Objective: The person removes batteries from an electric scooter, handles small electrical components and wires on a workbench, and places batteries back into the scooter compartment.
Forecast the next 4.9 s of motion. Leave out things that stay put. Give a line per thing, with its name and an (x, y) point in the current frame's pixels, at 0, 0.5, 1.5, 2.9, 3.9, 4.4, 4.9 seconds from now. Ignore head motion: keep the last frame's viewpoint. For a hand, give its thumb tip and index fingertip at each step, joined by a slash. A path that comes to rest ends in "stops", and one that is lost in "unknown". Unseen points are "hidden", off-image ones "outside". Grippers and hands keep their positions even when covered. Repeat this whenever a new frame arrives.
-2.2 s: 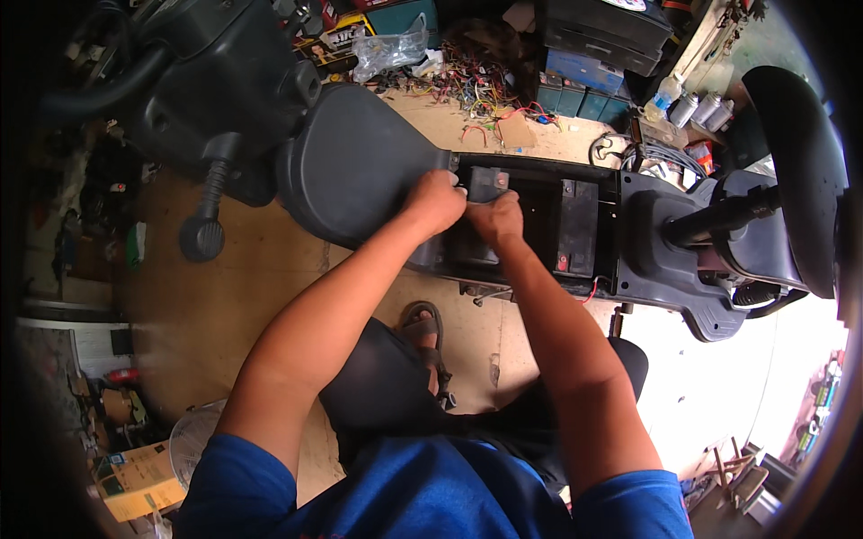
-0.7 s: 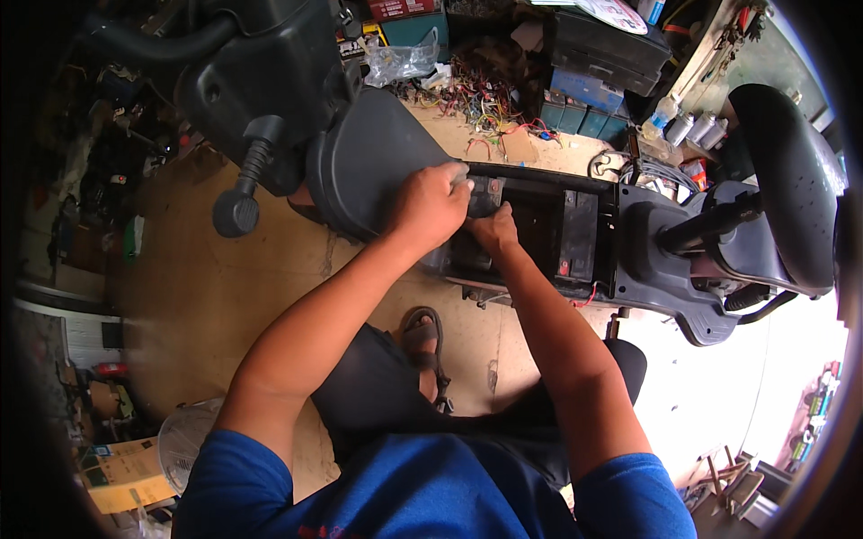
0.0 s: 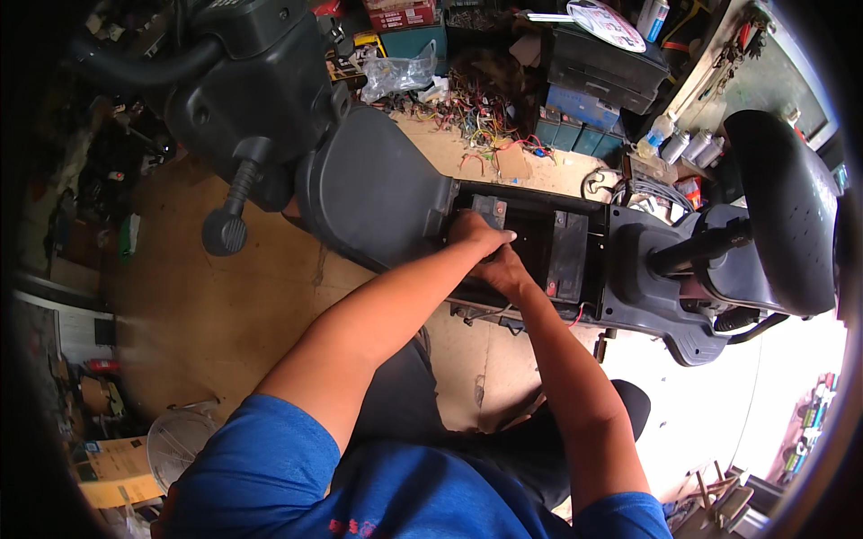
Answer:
black lead-acid battery: (485, 221) (483, 222) (463, 238) (472, 239) (471, 237) (467, 238) (458, 238)
left hand: (508, 238)/(471, 226) (501, 236)/(474, 241) (370, 266)/(362, 239) (465, 273)/(459, 243) (464, 278)/(468, 242) (400, 324)/(382, 317) (385, 276)/(379, 242)
right hand: (461, 269)/(483, 241) (465, 270)/(490, 248) (466, 221)/(471, 224) (478, 220)/(499, 202) (475, 218)/(486, 229) (475, 226)/(472, 231) (459, 222)/(459, 231)

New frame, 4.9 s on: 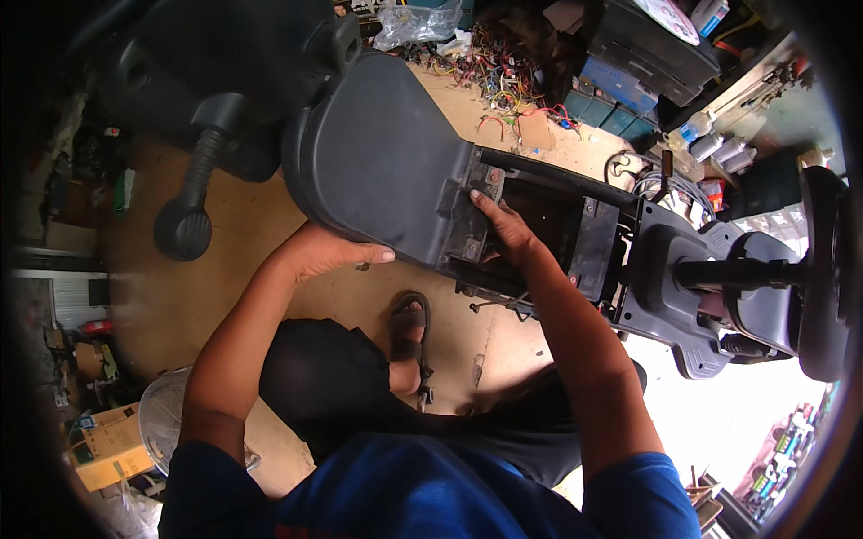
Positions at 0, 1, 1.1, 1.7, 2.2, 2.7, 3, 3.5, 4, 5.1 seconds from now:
black lead-acid battery: hidden hidden hidden hidden outside (586, 536) (577, 529) (579, 525) (606, 477) (613, 427)
left hand: (392, 259)/(387, 215) (385, 254)/(373, 255) (387, 278)/(355, 276) (528, 415)/(550, 396) (571, 404)/(597, 388) (550, 372)/(570, 356) (522, 379)/(535, 357) (501, 380)/(514, 355) (542, 404)/(556, 386) (574, 409)/(555, 408)
right hand: (477, 195)/(474, 203) (472, 198)/(489, 193) (485, 201)/(510, 198) (692, 438)/(707, 418) (538, 495)/(542, 494) (589, 526)/(595, 536) (582, 525)/(595, 535) (582, 514)/(597, 522) (600, 462)/(604, 456) (611, 430)/(626, 421)

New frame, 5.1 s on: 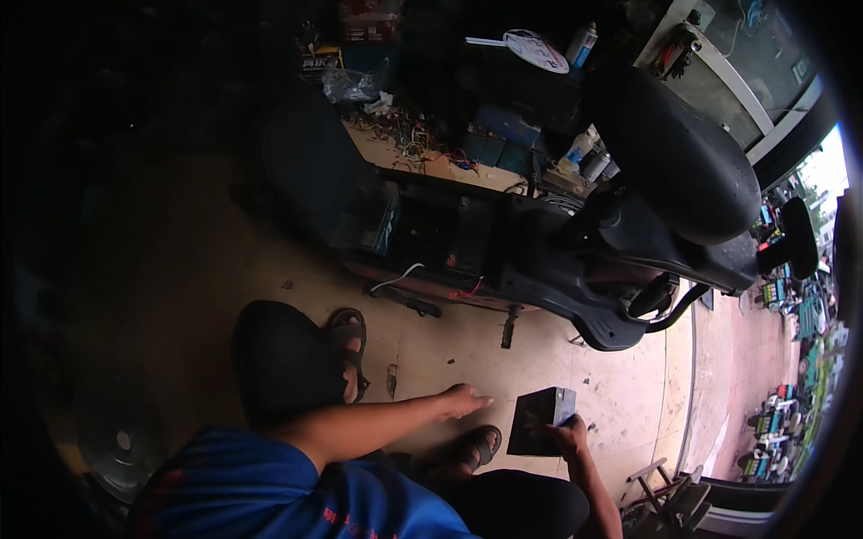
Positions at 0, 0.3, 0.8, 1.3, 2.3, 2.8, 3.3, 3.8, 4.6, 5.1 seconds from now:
black lead-acid battery: (542, 422) (534, 400) (468, 197) (437, 200) (422, 211) (398, 211) (404, 216) hidden hidden hidden
left hand: (491, 401)/(474, 408) (504, 383)/(513, 400) (439, 165)/(450, 184) (424, 171)/(438, 192) (398, 168)/(393, 186) (393, 173)/(391, 190) (395, 244)/(400, 203) (378, 235)/(387, 210) (421, 250)/(425, 242) (408, 287)/(411, 278)
right hand: (542, 426)/(557, 418) (540, 423)/(566, 388) (451, 234)/(486, 217) (419, 212)/(459, 213) (403, 224)/(440, 230) (397, 227)/(414, 227) (424, 225)/(431, 222) (611, 431)/(619, 426) outside outside

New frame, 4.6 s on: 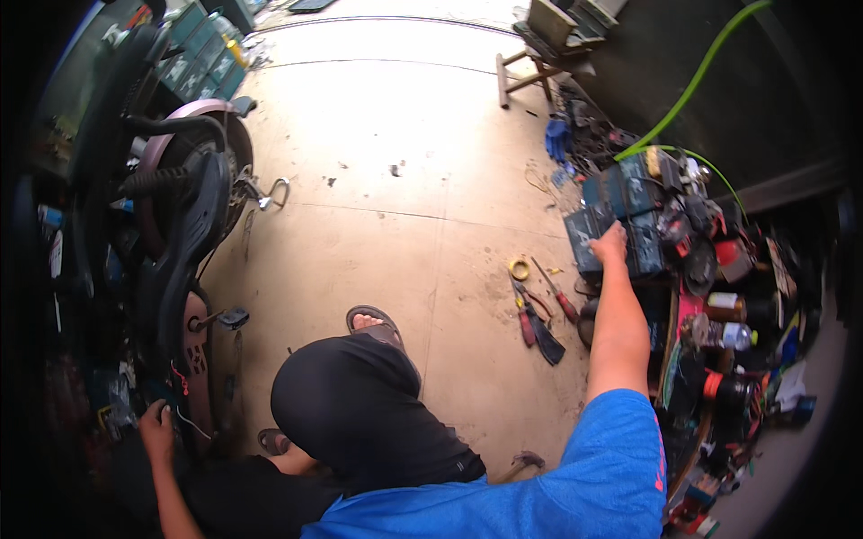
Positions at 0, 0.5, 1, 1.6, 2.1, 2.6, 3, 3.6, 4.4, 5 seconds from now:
black lead-acid battery: (591, 239) (589, 243) (484, 229) (254, 282) (265, 287) (273, 362) (141, 486) (97, 440) (101, 424) (114, 424)
left hand: (164, 412)/(162, 404) (182, 433)/(179, 426) (203, 423)/(198, 411) (213, 455)/(205, 440) (260, 398)/(254, 386) (296, 361)/(328, 357) (162, 412)/(177, 391) (105, 384)/(131, 365) (107, 374)/(119, 359) (122, 370)/(126, 360)
right hand: (592, 241)/(615, 225) (589, 241)/(611, 224) (504, 228)/(503, 213) (308, 292)/(313, 249) (300, 267)/(295, 233) (302, 343)/(291, 303) (168, 439)/(150, 390) (124, 403)/(116, 361) (131, 391)/(132, 354) (132, 395)/(131, 362)

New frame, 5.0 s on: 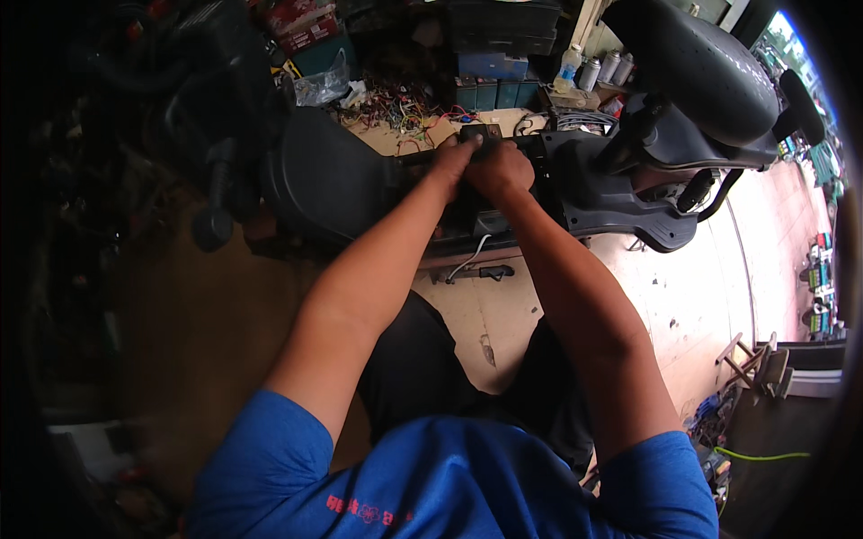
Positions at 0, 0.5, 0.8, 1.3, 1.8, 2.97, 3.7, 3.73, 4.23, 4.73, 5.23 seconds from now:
black lead-acid battery: (481, 162) (474, 182) (466, 196) (494, 182) (494, 182) (494, 182) (494, 182) (494, 182) hidden hidden hidden
red wire lead: (536, 244) (536, 244) (536, 244) (536, 244) (531, 234) (516, 225) (518, 223) (516, 226) hidden hidden hidden
left hand: (479, 137)/(478, 134) (475, 152)/(472, 145) (482, 158)/(480, 153) (477, 231)/(472, 171) (478, 229)/(472, 174) (499, 215)/(506, 211) (503, 216)/(511, 208) (501, 217)/(510, 207) (601, 256)/(603, 258) (683, 346)/(683, 329) (567, 292)/(575, 279)
right hand: (465, 161)/(502, 154) (467, 180)/(489, 171) (476, 170)/(487, 166) (558, 225)/(555, 214) (535, 234)/(533, 228) (523, 224)/(520, 225) (548, 223)/(544, 219) (551, 219)/(548, 217) (623, 273)/(641, 245) (715, 418)/(736, 398) (554, 495)/(551, 494)

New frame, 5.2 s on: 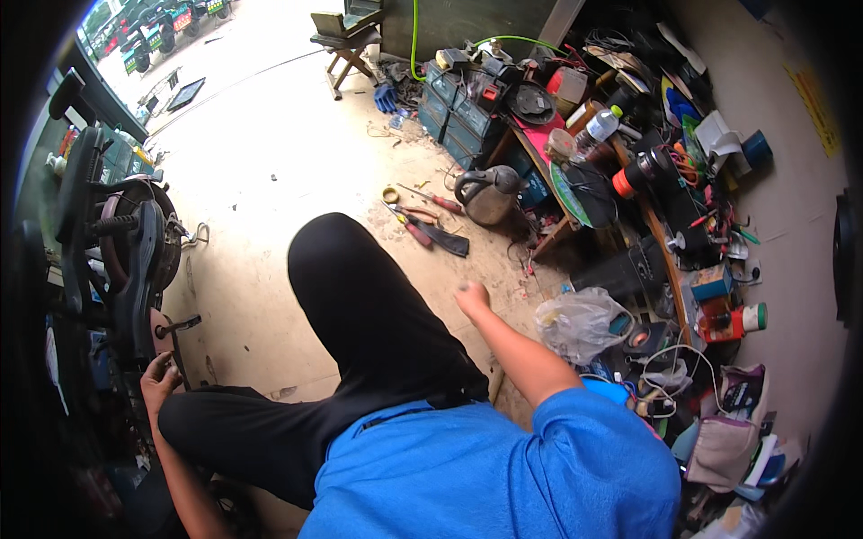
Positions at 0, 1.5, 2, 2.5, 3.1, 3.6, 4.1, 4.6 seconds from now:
left hand: (173, 367)/(170, 354) (180, 389)/(182, 381) (185, 382)/(188, 378) (178, 388)/(182, 386) (173, 371)/(179, 370) (167, 365)/(175, 368) (172, 349)/(181, 351) (169, 364)/(180, 366)
right hand: (456, 291)/(459, 293) (409, 200)/(412, 201) (413, 207)/(417, 205) (415, 209)/(417, 211) (473, 243)/(476, 243) (535, 280)/(540, 283) (453, 206)/(465, 209) (440, 207)/(448, 215)

